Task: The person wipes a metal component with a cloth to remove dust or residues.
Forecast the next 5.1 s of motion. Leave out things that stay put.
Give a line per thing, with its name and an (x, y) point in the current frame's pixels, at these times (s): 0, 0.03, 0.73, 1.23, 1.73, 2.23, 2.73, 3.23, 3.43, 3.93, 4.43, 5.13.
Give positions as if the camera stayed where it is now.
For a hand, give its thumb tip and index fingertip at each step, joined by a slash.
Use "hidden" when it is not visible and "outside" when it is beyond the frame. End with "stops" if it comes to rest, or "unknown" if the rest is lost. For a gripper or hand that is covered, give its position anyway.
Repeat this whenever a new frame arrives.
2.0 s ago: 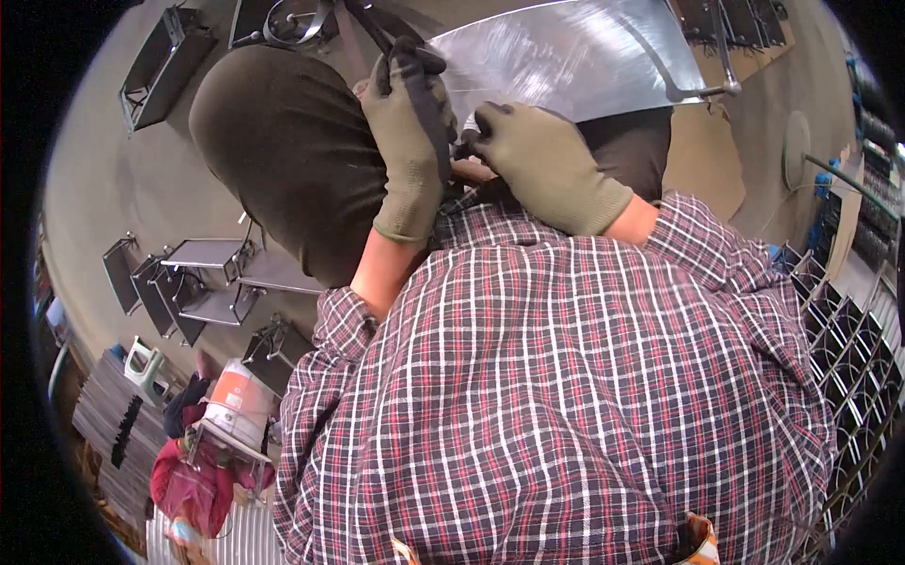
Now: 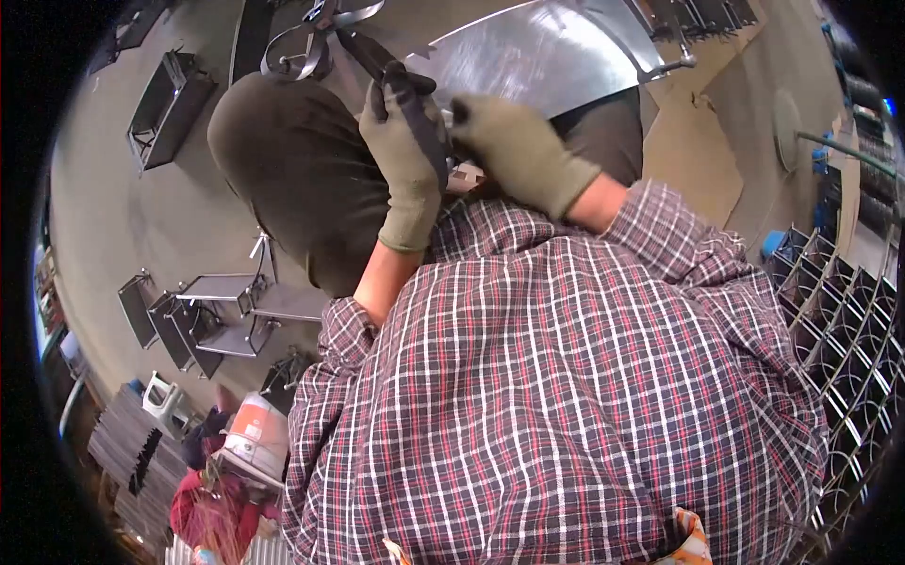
shiny metal tray with bow handles: (526, 59) (525, 57) (528, 60) (539, 50) (544, 49) (501, 53) (341, 65) (334, 30) (339, 60) (316, 53) (328, 58) (330, 46)
small folded piece of sandpaper: (450, 119) (446, 114) (467, 144) (458, 123) (464, 125) (548, 103) (468, 97) (343, 87) (358, 139) (340, 96) (351, 123) (330, 120)
left hand: (390, 72)/(423, 84) (384, 75)/(418, 87) (394, 70)/(428, 84) (394, 74)/(422, 83) (384, 68)/(426, 70) (364, 84)/(397, 127) (251, 162)/(310, 166) (263, 167)/(305, 158) (262, 181)/(305, 175) (253, 183)/(302, 170) (244, 191)/(288, 167) (252, 180)/(303, 161)
right hand: (476, 105)/(459, 97) (471, 112)/(452, 104) (486, 132)/(479, 124) (483, 145)/(464, 135) (488, 141)/(468, 120) (551, 100)/(544, 74) (485, 128)/(477, 86) (374, 89)/(361, 84) (381, 144)/(366, 143) (359, 108)/(345, 97) (374, 121)/(361, 111) (345, 124)/(344, 114)

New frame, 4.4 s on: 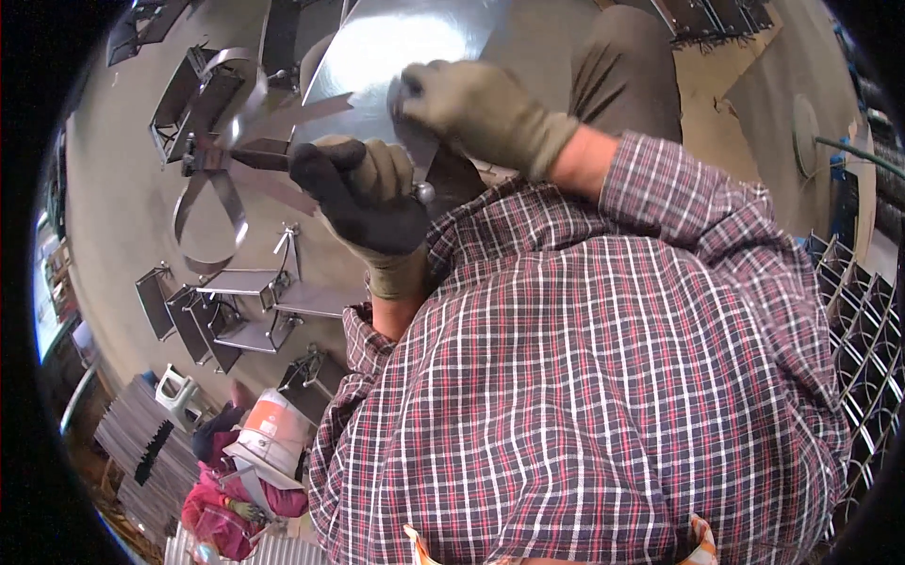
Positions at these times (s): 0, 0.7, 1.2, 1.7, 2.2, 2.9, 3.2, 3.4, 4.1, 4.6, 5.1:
shiny metal tray with bow handles: (396, 45) (397, 34) (381, 46) (400, 62) (397, 69) (423, 56) (435, 42) (437, 42) (431, 59) (442, 50) (461, 29)
small folded piece of sandpaper: (404, 116) (383, 111) (383, 128) (408, 130) (573, 54) (533, 147) (546, 138) (545, 145) stops
left hand: (299, 169)/(349, 148) (308, 159)/(363, 144) (289, 180)/(341, 162) (312, 164)/(374, 151) (321, 164)/(365, 150) (377, 170)/(393, 164) (403, 159)/(401, 153) (384, 148)/(407, 154) (265, 210)/(264, 181) (307, 136)/(318, 121) (341, 108)/(350, 105)
right hand: (427, 115)/(415, 105) (399, 116)/(397, 107) (406, 123)/(394, 113) (412, 147)/(415, 130) (564, 64)/(550, 38) (494, 97)/(489, 95) (503, 71)/(500, 66) (499, 70)/(499, 65) (492, 73)/(490, 61) (493, 74)/(491, 66) (518, 57)/(513, 37)

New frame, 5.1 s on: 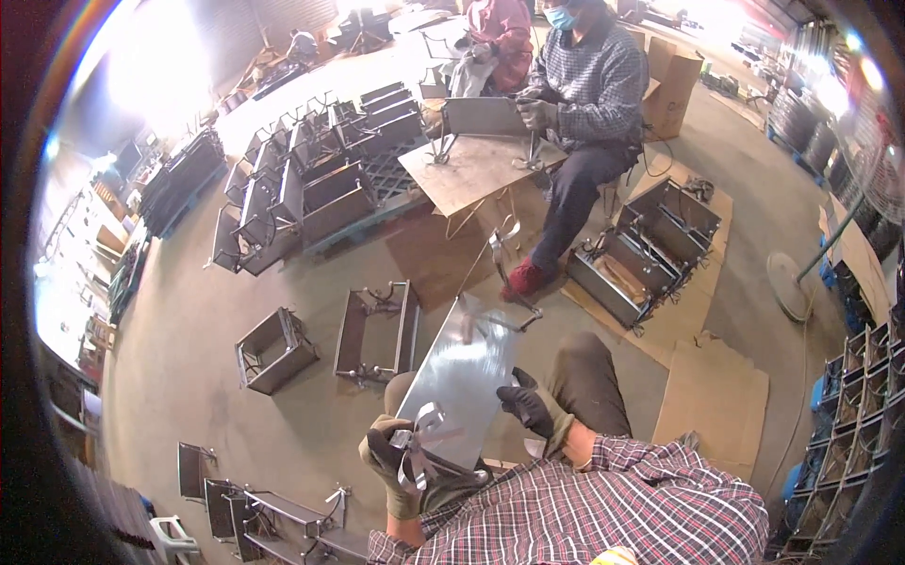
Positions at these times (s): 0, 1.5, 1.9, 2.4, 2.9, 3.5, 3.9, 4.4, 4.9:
shiny metal tray with bow handles: (462, 381) (574, 379) (570, 378) (565, 376) (563, 374) (570, 369) (573, 361) (573, 376) (569, 379)
small folded piece of sandpaper: (533, 444) (570, 442) (584, 409) (561, 424) (548, 412) (544, 405) (546, 384) (573, 425) (577, 436)
left hand: (399, 433)/(402, 429) (473, 357)/(502, 358) (487, 368)/(500, 365) (471, 359)/(504, 364) (473, 360)/(504, 362) (487, 370)/(498, 351) (456, 375)/(500, 357) (467, 359)/(495, 357) (468, 356)/(495, 353)
right hand: (502, 391)/(503, 371) (578, 448)/(562, 442) (588, 424)/(575, 416) (572, 430)/(556, 434) (561, 420)/(547, 423) (550, 414)/(539, 414) (551, 397)/(538, 393) (580, 440)/(568, 435) (583, 443)/(571, 435)

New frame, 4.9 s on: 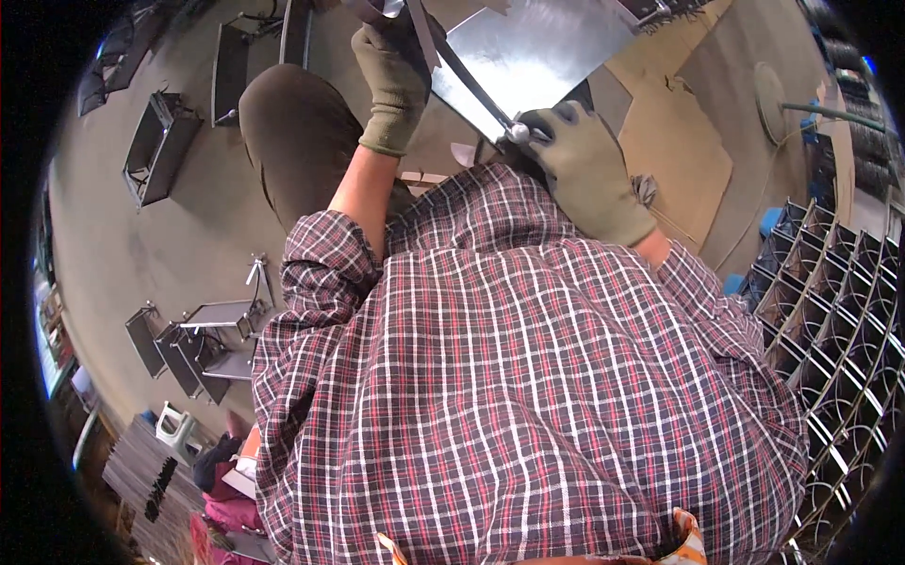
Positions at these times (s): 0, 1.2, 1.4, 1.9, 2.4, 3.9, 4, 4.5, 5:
small folded piece of sandpaper: (537, 134) (601, 123) (587, 127) (582, 113) (584, 94) (520, 132) (543, 101) (520, 127) (531, 110)
left hand: (362, 17)/(407, 13) (336, 37)/(393, 25) (366, 13)/(406, 10) (362, 20)/(402, 13) (368, 22)/(415, 12) (363, 22)/(403, 15) (364, 22)/(405, 10) (371, 23)/(418, 29) (379, 16)/(427, 25)
right hand: (546, 146)/(527, 132) (598, 120)/(589, 95) (593, 126)/(590, 104) (584, 106)/(577, 85) (604, 101)/(589, 79) (550, 121)/(542, 110) (569, 102)/(563, 95) (541, 119)/(550, 111) (549, 104)/(550, 99)

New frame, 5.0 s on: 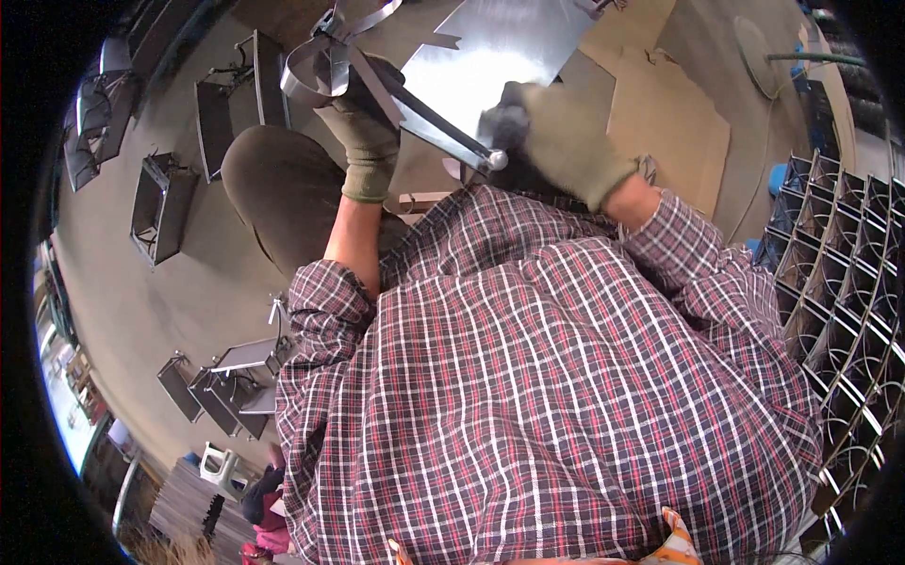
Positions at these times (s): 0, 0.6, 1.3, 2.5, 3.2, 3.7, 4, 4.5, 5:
shiny metal tray with bow handles: (492, 59) (480, 54) (476, 66) (512, 91) (512, 79) (519, 81) (524, 83) (519, 70) (506, 55)
small folded piece of sandpaper: (498, 124) (480, 111) (511, 122) (612, 184) (601, 167) (602, 175) (608, 179) (628, 141) (590, 230)
left hand: (325, 70)/(375, 65) (326, 72)/(361, 51) (339, 63)/(369, 65) (510, 173)/(521, 156) (502, 169)/(508, 168) (506, 167)/(509, 175) (510, 170)/(514, 175) (469, 160)/(474, 147) (373, 133)/(398, 108)
right hand: (514, 114)/(515, 108) (496, 95)/(505, 88) (532, 114)/(524, 100) (605, 188)/(612, 178) (601, 180)/(608, 158) (601, 186)/(609, 168) (605, 190)/(613, 160) (628, 145)/(634, 145) (589, 230)/(594, 233)

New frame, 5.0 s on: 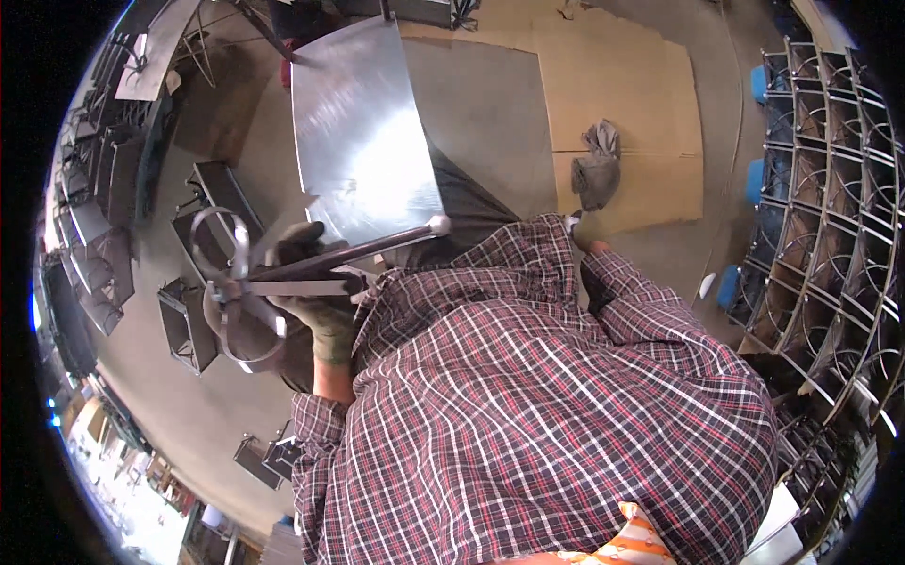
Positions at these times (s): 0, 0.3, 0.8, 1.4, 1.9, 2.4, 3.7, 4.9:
shiny metal tray with bow handles: (362, 138) (352, 166) (357, 156) (387, 121) (397, 125) (402, 118) (389, 148) (396, 145)
grey wiping cloth: (597, 167) (594, 188) (564, 153) (239, 289) (282, 254) (263, 252) (411, 75) (290, 253)
left hand: (276, 281)/(303, 227) (257, 278)/(280, 242) (255, 245)/(256, 216) (259, 202)/(273, 172) (273, 171)/(290, 148) (277, 188)/(285, 174) (291, 169)/(293, 160) (274, 204)/(292, 177)
right hand: (569, 221)/(577, 221) (595, 184)/(607, 170) (595, 132)/(598, 125) (394, 215)/(364, 202) (413, 193)/(388, 179) (398, 185)/(366, 176) (441, 64)/(455, 31) (389, 205)/(366, 197)

